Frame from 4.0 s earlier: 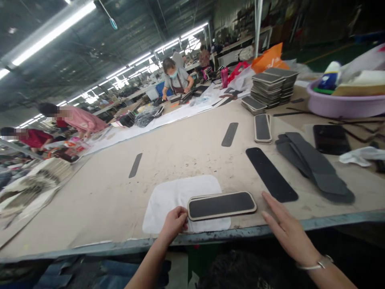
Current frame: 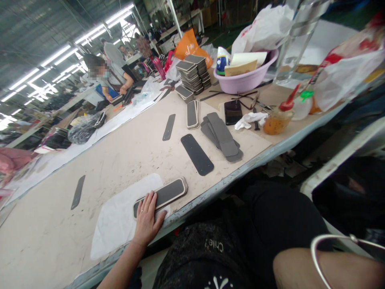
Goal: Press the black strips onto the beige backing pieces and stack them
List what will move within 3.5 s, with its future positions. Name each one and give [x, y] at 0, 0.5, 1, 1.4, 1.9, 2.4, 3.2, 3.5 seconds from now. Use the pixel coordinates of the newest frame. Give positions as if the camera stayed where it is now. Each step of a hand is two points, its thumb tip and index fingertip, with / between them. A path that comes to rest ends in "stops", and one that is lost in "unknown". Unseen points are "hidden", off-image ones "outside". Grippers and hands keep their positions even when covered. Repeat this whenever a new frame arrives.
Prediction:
beige backing piece with black reverse: [197, 154] [197, 154] [196, 154] [191, 148] [175, 168] [152, 207] [165, 198] [162, 199]
left hand: [163, 211]/[157, 194] [152, 207]/[152, 195] [205, 178]/[206, 172] [196, 166]/[199, 168] [146, 176]/[148, 174] [109, 217]/[115, 211] [127, 216]/[130, 219] [130, 217]/[133, 221]

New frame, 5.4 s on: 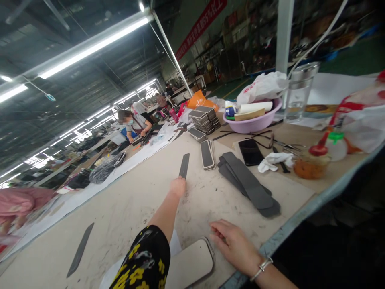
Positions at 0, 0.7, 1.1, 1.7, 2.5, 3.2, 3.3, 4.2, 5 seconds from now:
black strip: hidden [184, 218] [176, 270] [168, 281] [173, 278] stops
right hand: [215, 236]/[209, 230] [227, 212]/[221, 204] [218, 237]/[216, 236] [204, 258]/[204, 249] [205, 262]/[209, 248] [202, 266]/[208, 252] [202, 266]/[208, 252] [204, 261]/[207, 248] [204, 257]/[210, 242]

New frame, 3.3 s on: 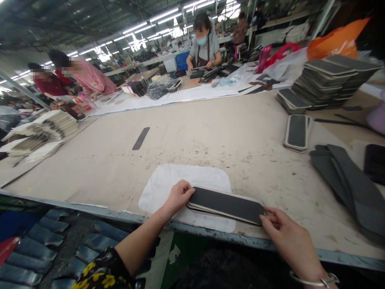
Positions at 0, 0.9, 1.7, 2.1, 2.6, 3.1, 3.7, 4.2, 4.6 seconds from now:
beige backing piece with black reverse: [226, 208] [226, 208] [226, 208] [221, 203] [230, 200] [240, 195] [237, 195] [238, 196] [244, 198]
black strip: [227, 205] [224, 203] [227, 204] [222, 201] [234, 200] [243, 195] [241, 196] [242, 198] [246, 199]
left hand: [193, 190]/[191, 194] [193, 192]/[190, 196] [193, 193]/[190, 195] [190, 191]/[187, 192] [202, 184]/[205, 181] [208, 185]/[210, 184] [210, 187]/[211, 185] [210, 189]/[211, 186] [211, 190]/[212, 187]
right hand: [263, 217]/[264, 211] [266, 215]/[265, 208] [266, 212]/[267, 206] [263, 212]/[266, 208] [281, 206]/[276, 205] [287, 206]/[282, 204] [284, 208]/[278, 201] stops

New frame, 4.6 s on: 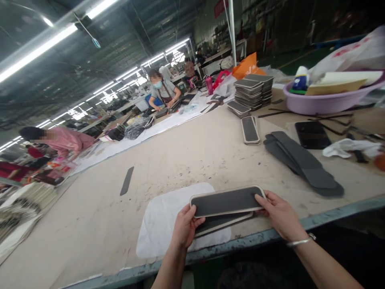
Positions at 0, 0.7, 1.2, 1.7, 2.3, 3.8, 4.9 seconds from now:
beige backing piece with black reverse: [227, 201] [225, 203] [227, 204] [215, 213] stops
black strip: [227, 201] [225, 203] [227, 204] [215, 213] stops
left hand: [197, 207]/[199, 202] [200, 208]/[200, 203] [196, 206]/[197, 205] [187, 218]/[185, 223] [189, 220]/[186, 226] [184, 221]/[180, 214] [205, 236]/[199, 213]
right hand: [256, 197]/[253, 194] [257, 196]/[252, 194] [258, 197]/[254, 195] [241, 202]/[242, 195] [241, 204]/[245, 196] [235, 228]/[235, 204] [224, 230]/[225, 203]

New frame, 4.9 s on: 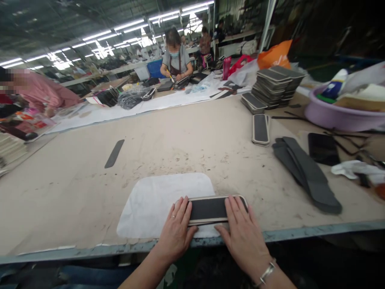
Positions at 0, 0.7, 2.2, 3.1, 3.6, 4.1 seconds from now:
stack of black strips on beige backings: [211, 222] [211, 222] [220, 215] [220, 206] [221, 208] [211, 201]
beige backing piece with black reverse: [214, 209] [214, 209] [216, 207] [224, 214] [229, 214] [218, 204]
black strip: [214, 209] [214, 209] [216, 206] [224, 214] [229, 214] [218, 204]
left hand: [194, 227]/[193, 204] [193, 225]/[193, 204] [201, 222]/[199, 197] [204, 232]/[201, 204] [205, 224]/[203, 206] [207, 204]/[204, 195]
right hand: [217, 226]/[224, 200] [232, 221]/[235, 199] [282, 206]/[282, 195] [285, 205]/[284, 195] stops

